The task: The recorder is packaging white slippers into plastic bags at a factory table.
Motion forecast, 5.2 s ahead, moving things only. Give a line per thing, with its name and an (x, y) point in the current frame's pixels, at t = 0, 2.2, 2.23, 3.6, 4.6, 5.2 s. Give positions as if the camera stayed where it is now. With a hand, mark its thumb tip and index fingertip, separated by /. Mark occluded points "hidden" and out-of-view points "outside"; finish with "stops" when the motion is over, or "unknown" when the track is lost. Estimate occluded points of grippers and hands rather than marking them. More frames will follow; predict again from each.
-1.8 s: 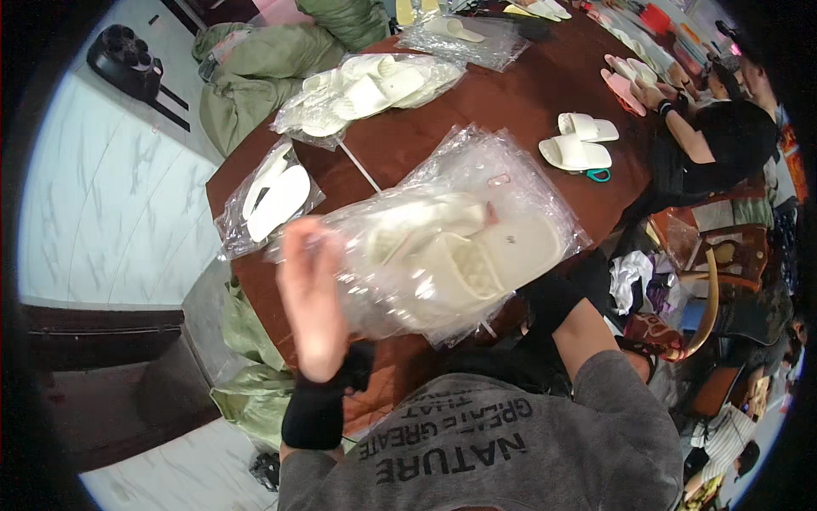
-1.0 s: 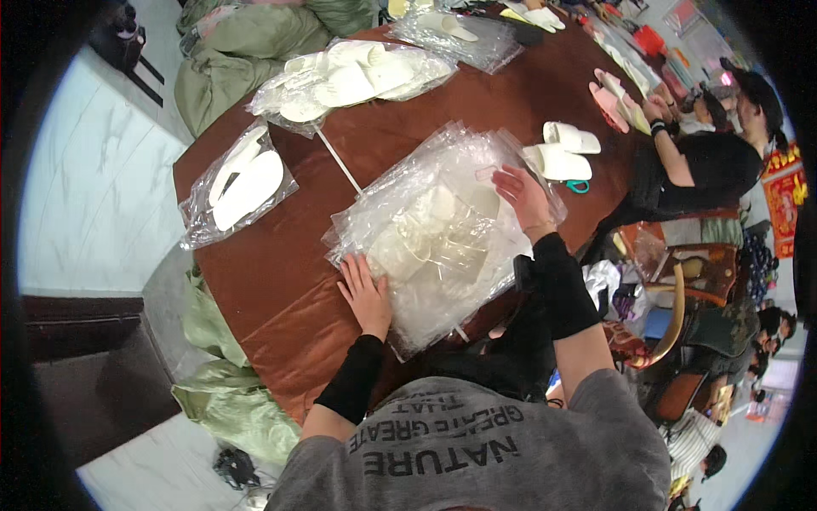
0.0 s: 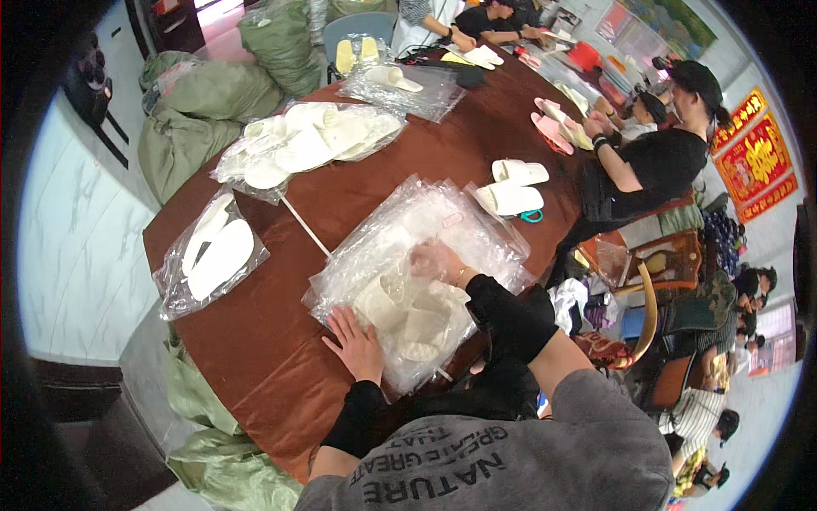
pair of white slippers: (411, 310) (458, 144) (458, 144) (458, 144) (458, 144) hidden
clear plastic bag: (419, 304) (512, 208) (540, 218) (421, 297) (429, 291) (419, 293)
left hand: (371, 326)/(346, 306) (374, 325)/(356, 303) (374, 325)/(356, 304) (382, 326)/(372, 301) (346, 319)/(346, 305) (357, 313)/(354, 299)
right hand: (414, 269)/(416, 255) (516, 174)/(518, 169) (515, 189)/(517, 185) (431, 334)/(414, 308) (441, 303)/(443, 272) (443, 274)/(447, 245)

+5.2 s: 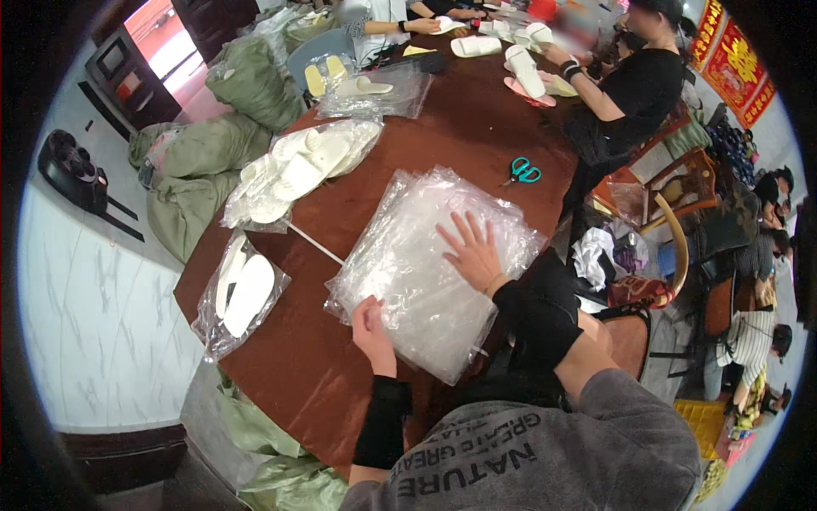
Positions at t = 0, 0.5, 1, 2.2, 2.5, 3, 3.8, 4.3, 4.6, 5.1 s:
pair of white slippers: (244, 287) (244, 287) (244, 287) (244, 287) (236, 289) (234, 282) (438, 281) (441, 279) (442, 280) (437, 275)
clear plastic bag: (239, 298) (239, 298) (239, 298) (239, 298) (225, 297) (235, 284) (439, 282) (443, 280) (439, 282) (436, 277)
left hand: (375, 307)/(370, 296) (348, 308)/(343, 294) (363, 300)/(358, 288) (315, 274)/(290, 263) (269, 257)/(241, 243) (199, 308)/(184, 290) (416, 320)/(387, 301) (420, 319)/(391, 301) (417, 324)/(387, 306) (423, 319)/(389, 303)
right hand: (448, 251)/(442, 223) (484, 246)/(484, 221) (466, 246)/(459, 220) unknown

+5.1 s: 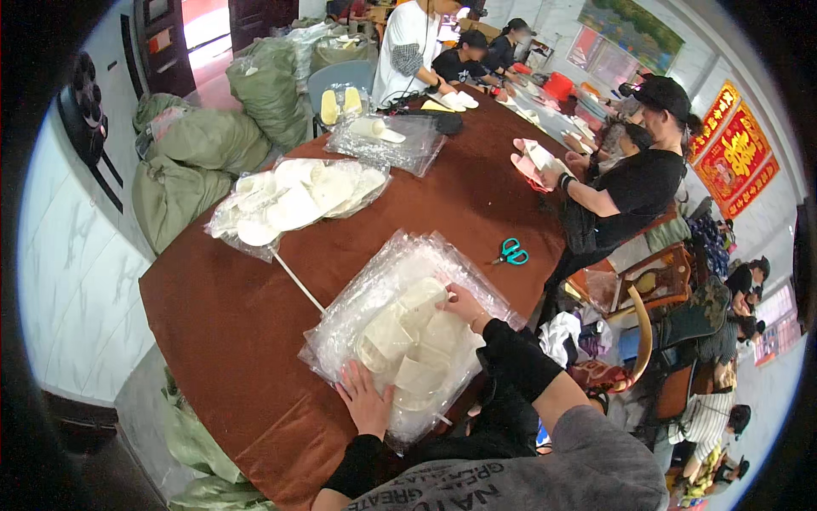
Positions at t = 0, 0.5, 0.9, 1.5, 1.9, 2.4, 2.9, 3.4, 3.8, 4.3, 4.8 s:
pair of white slippers: (411, 342) (471, 269) (469, 197) (485, 206) stops
clear plastic bag: (415, 347) (422, 337) (396, 330) (396, 330) hidden hidden hidden hidden hidden hidden hidden
pair of white slippers: hidden hidden (302, 195) (302, 195) (317, 202) (302, 213) (327, 239) (395, 349) (388, 354) stops
clear plastic bag: hidden hidden (308, 197) (308, 197) (322, 203) (308, 213) (324, 237) (409, 354) (399, 354) (405, 347) (399, 351)
right hand: (434, 305)/(438, 292) (488, 236)/(501, 229) (497, 173)/(507, 165) (335, 223)/(331, 216) (320, 221)/(324, 213) (308, 238)/(314, 217) (351, 195)/(349, 192) (459, 364)/(450, 353) (469, 298)/(467, 297) (423, 305)/(421, 288) (416, 323)/(422, 306)

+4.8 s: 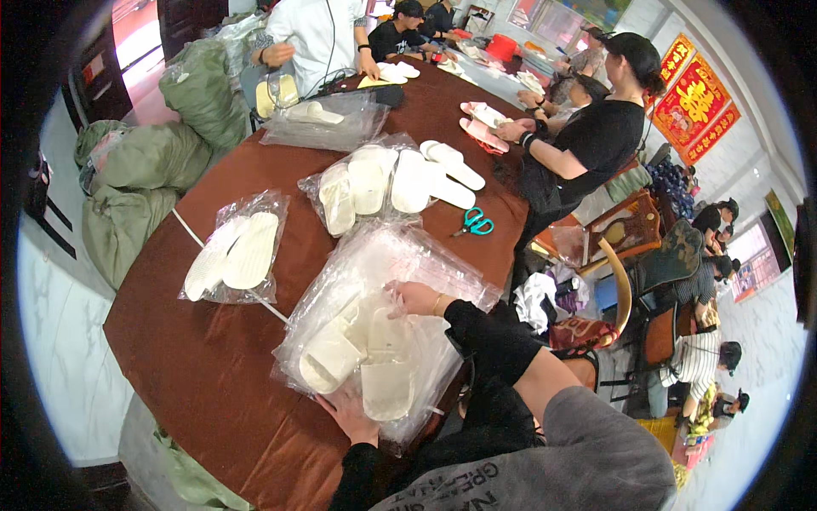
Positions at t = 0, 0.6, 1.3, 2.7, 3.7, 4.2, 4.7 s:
pair of white slippers: (364, 358) (383, 361) (393, 350) hidden (425, 225) (425, 225) hidden
clear plastic bag: (373, 351) (382, 356) (386, 368) (377, 335) hidden hidden hidden
pair of white slippers: (352, 188) (352, 188) (352, 188) (360, 181) (368, 384) stops
clear plastic bag: (346, 190) (346, 190) (346, 190) (350, 184) (384, 374) stops
left hand: (383, 393)/(351, 372) (370, 394)/(347, 377) (344, 396)/(318, 377) (364, 380)/(336, 361) (352, 391)/(341, 375) stops
right hand: (385, 316)/(388, 295) (404, 325)/(398, 294) (431, 315)/(430, 288) (377, 140)/(372, 138) (442, 275)/(440, 274) (434, 291)/(422, 297) (423, 329)/(418, 331)

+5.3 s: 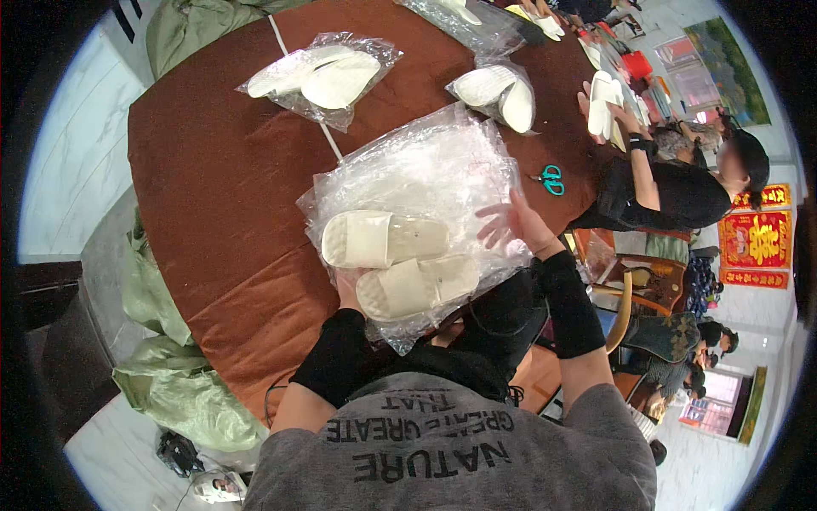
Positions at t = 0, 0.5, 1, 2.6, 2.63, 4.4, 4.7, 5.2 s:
pair of white slippers: (397, 263) (416, 252) (415, 252) (401, 256) (402, 256) (428, 226) (558, 180) (461, 235)
clear plastic bag: (415, 263) (426, 254) (426, 252) (408, 255) (408, 255) (411, 241) (427, 231) (426, 238)
left hand: (363, 255)/(365, 241) (388, 259)/(379, 235) (387, 261)/(383, 245) (392, 263)/(383, 234) (391, 262)/(382, 234) (381, 269)/(366, 234) (383, 265)/(368, 232) (388, 265)/(375, 233)
right hand: (505, 198)/(479, 215) (524, 202)/(530, 199) (529, 208)/(529, 204) (442, 238)/(455, 225) (443, 239)/(455, 226) (465, 228)/(468, 209) (591, 183)/(600, 172) (505, 228)/(512, 215)

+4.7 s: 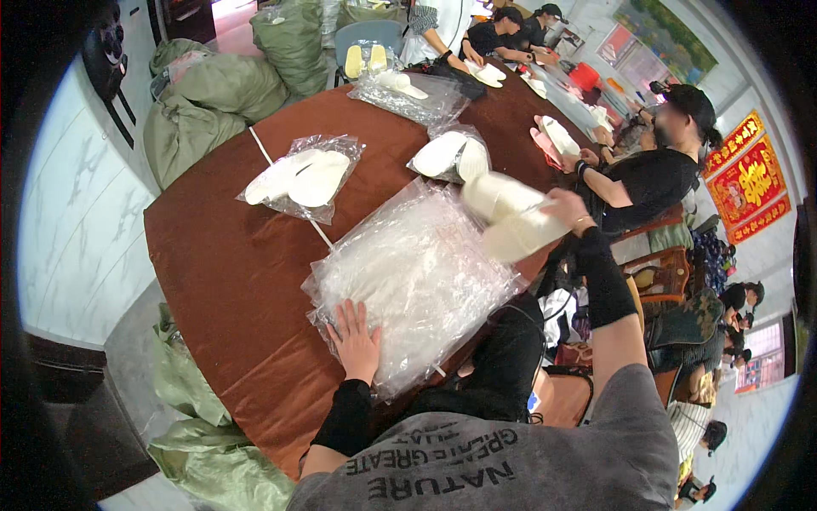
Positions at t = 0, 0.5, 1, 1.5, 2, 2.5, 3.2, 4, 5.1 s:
pair of white slippers: (513, 217) (440, 289) (539, 144) (503, 151) (503, 151) (503, 151) (503, 151) (503, 151) hidden
pair of white slippers: (452, 156) (452, 156) (452, 156) (453, 158) (520, 163) (418, 313) (418, 310) (413, 303) (393, 307)
clear plastic bag: (449, 153) (449, 153) (449, 153) (452, 157) (524, 156) (418, 313) (416, 310) (414, 304) (398, 308)
left hand: (379, 326)/(361, 302) (384, 326)/(367, 301) (386, 323)/(369, 298) (383, 323)/(366, 298) (378, 325)/(362, 301) (376, 328)/(360, 303) (374, 333)/(355, 312) (362, 341)/(355, 312) (364, 337)/(355, 316)
right hand: (541, 209)/(547, 197) (474, 272)/(479, 260) (565, 153)/(569, 153) (477, 159)/(474, 167) (534, 105)/(531, 104) (408, 291)/(404, 284) (466, 270)/(470, 256) (466, 281)/(461, 278) (425, 300)/(427, 281)

